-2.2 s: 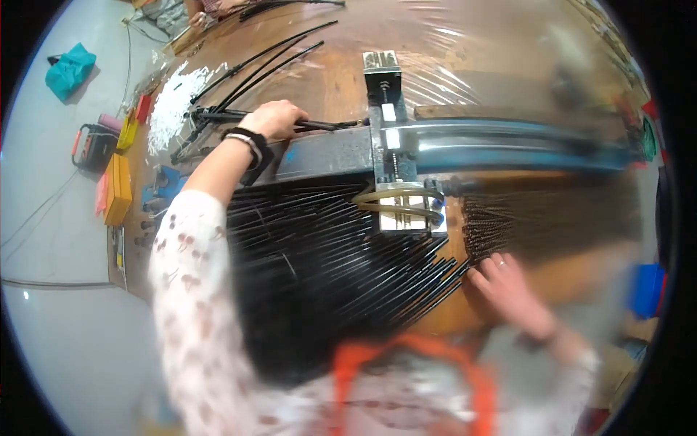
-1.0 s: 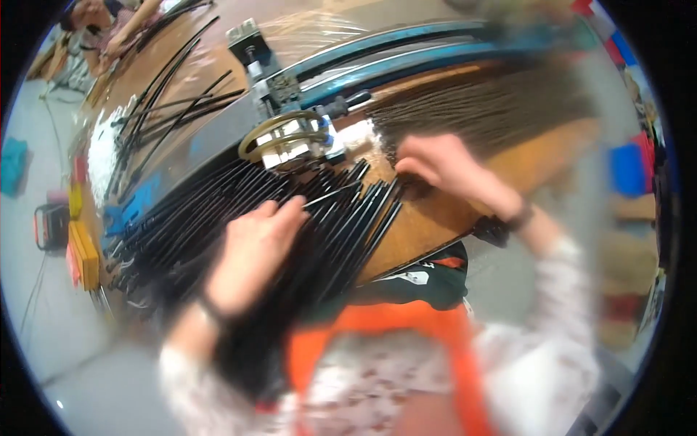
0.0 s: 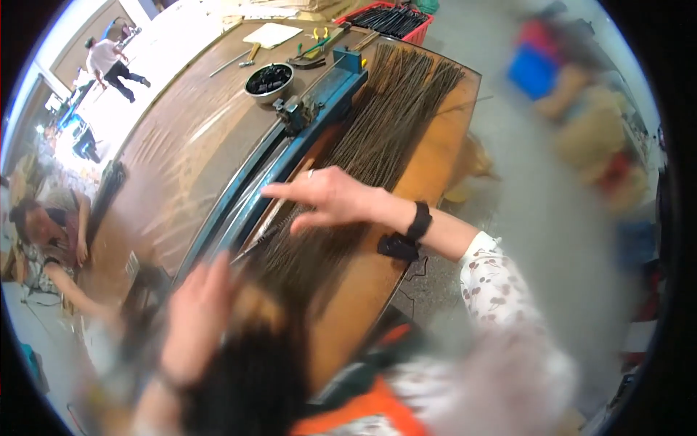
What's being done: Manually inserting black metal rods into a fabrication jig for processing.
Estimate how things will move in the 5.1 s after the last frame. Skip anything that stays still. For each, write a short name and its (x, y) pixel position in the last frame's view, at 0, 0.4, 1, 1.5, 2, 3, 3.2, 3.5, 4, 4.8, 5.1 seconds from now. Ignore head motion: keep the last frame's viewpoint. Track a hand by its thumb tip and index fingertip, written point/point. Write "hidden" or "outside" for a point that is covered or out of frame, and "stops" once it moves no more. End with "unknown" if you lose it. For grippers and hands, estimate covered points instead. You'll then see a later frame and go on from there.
black rod with handle: (196, 305) (172, 314) (169, 329) (98, 356) (133, 414) (147, 373) (148, 370) (158, 364) (159, 356) (133, 360) (133, 360)
long thin coil spring: (316, 196) (300, 189) (322, 218) (172, 209) (83, 273) hidden hidden hidden hidden hidden hidden
black valve lever: (241, 276) (241, 276) (241, 276) (241, 276) (241, 276) (241, 276) (241, 276) (241, 276) (259, 279) hidden hidden
left hand: (221, 285)/(222, 259) (191, 292)/(196, 275) (179, 315)/(186, 289) (103, 360)/(91, 345) (133, 425)/(121, 415) (173, 311)/(176, 318) (175, 305)/(179, 312) (180, 312)/(181, 315) (174, 312)/(175, 316) (274, 381)/(271, 383) (281, 378)/(269, 372)
right hand: (294, 223)/(269, 180) (297, 208)/(285, 165) (259, 252)/(237, 236) (280, 205)/(270, 200) (169, 312)/(168, 306) (289, 136)/(287, 133) (294, 133)/(291, 130) (286, 207)/(264, 204) (272, 272)/(253, 267) (359, 289)/(347, 291) (323, 273)/(327, 269)

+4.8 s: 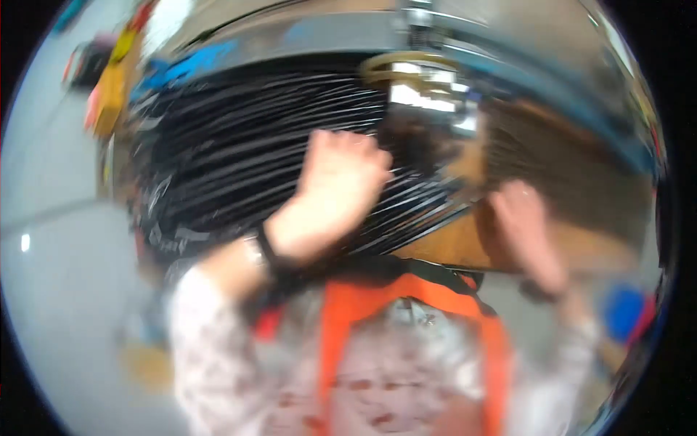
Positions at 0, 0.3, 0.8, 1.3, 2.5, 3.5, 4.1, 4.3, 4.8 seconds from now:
black rod with handle: hidden (260, 227) (286, 214) (259, 221) (473, 49) (481, 24) (533, 52) (512, 19) outside
long thin coil spring: hidden hidden hidden hidden (595, 208) (616, 172) (627, 197) (620, 177) (618, 127)
left hand: (367, 166)/(361, 164) (386, 176)/(388, 158) (439, 197)/(451, 176) (446, 211)/(458, 190) (511, 111)/(505, 114) (499, 56)/(515, 59) (539, 63)/(559, 71) (525, 47)/(547, 50) (475, 10)/(546, 14)
right hand: (500, 209)/(497, 198) (515, 170)/(513, 171) (534, 159)/(528, 152) (530, 192)/(522, 176) (546, 178)/(565, 116) (594, 152)/(619, 134) (598, 179)/(640, 146) (609, 163)/(613, 151) (609, 146)/(627, 128)

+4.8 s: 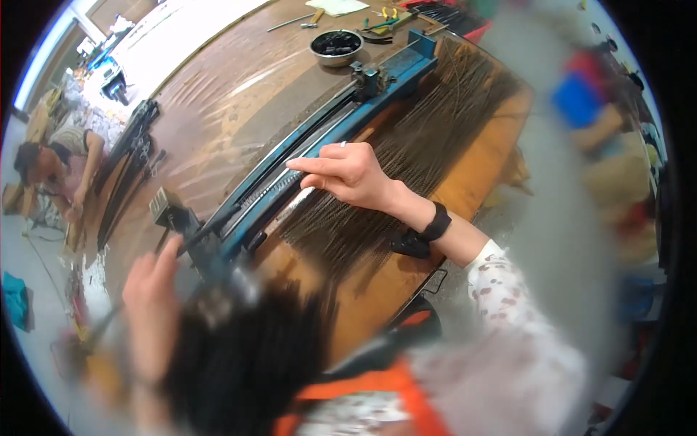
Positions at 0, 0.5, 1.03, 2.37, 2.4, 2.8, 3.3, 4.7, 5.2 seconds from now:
black rod with handle: (153, 267) (110, 267) (139, 332) (170, 299) (170, 296) (172, 292) (139, 271) (145, 271) (145, 271)
black rod with handle: hidden hidden hidden hidden hidden hidden hidden (259, 352) (220, 253)
long thin coil spring: (278, 182) (157, 108) (148, 249) hidden hidden hidden hidden hidden hidden
long thin coil spring: hidden hidden hidden hidden hidden hidden hidden (397, 240) (407, 162)
black valve lever: hidden (265, 240) (265, 240) (265, 240) (265, 240) (285, 243) (285, 221) hidden hidden
left hand: (178, 273)/(187, 236) (103, 294)/(96, 284) (129, 348)/(121, 341) (185, 264)/(186, 267) (184, 263)/(185, 266) (184, 261)/(184, 264) (148, 282)/(146, 277) (276, 345)/(288, 320) (229, 259)/(242, 240)
right hand: (293, 193)/(278, 174) (250, 195)/(246, 189) (185, 253)/(187, 246) (307, 205)/(289, 197) (305, 212)/(289, 202) (282, 244)/(273, 234) (385, 288)/(376, 285) (345, 289)/(313, 288) (352, 208)/(342, 151)

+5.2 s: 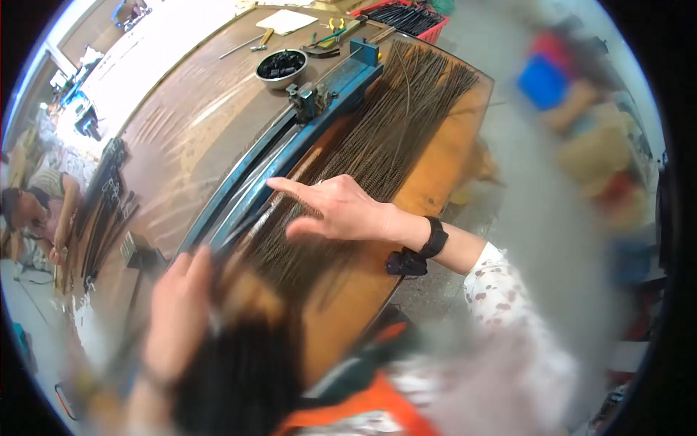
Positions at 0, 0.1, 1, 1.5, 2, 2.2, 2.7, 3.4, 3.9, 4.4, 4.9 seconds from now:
black rod with handle: (185, 278) (164, 280) (186, 294) (189, 264) (185, 266) (166, 275) (148, 309) (105, 389) (113, 385) (127, 371) (130, 354)
long thin coil spring: (343, 174) (328, 183) (344, 185) (349, 158) (337, 146) (326, 160) (272, 205) (70, 247) (79, 239) hidden hidden
left hand: (194, 283)/(202, 265) (187, 274)/(194, 254) (212, 289)/(218, 276) (216, 253)/(227, 240) (205, 253)/(214, 232) (185, 263)/(195, 244) (154, 299)/(161, 276) (108, 399)/(100, 390) (116, 386)/(109, 381) (131, 367)/(126, 360) (159, 300)/(160, 306)
right hand: (298, 225)/(280, 174) (304, 219)/(286, 176) (288, 229)/(287, 217) (324, 177)/(318, 137) (319, 166)/(317, 132) (301, 206)/(287, 156) (258, 224)/(239, 202) (150, 300)/(149, 292) (153, 298)/(154, 290) (244, 159)/(239, 166) (287, 131)/(286, 127)

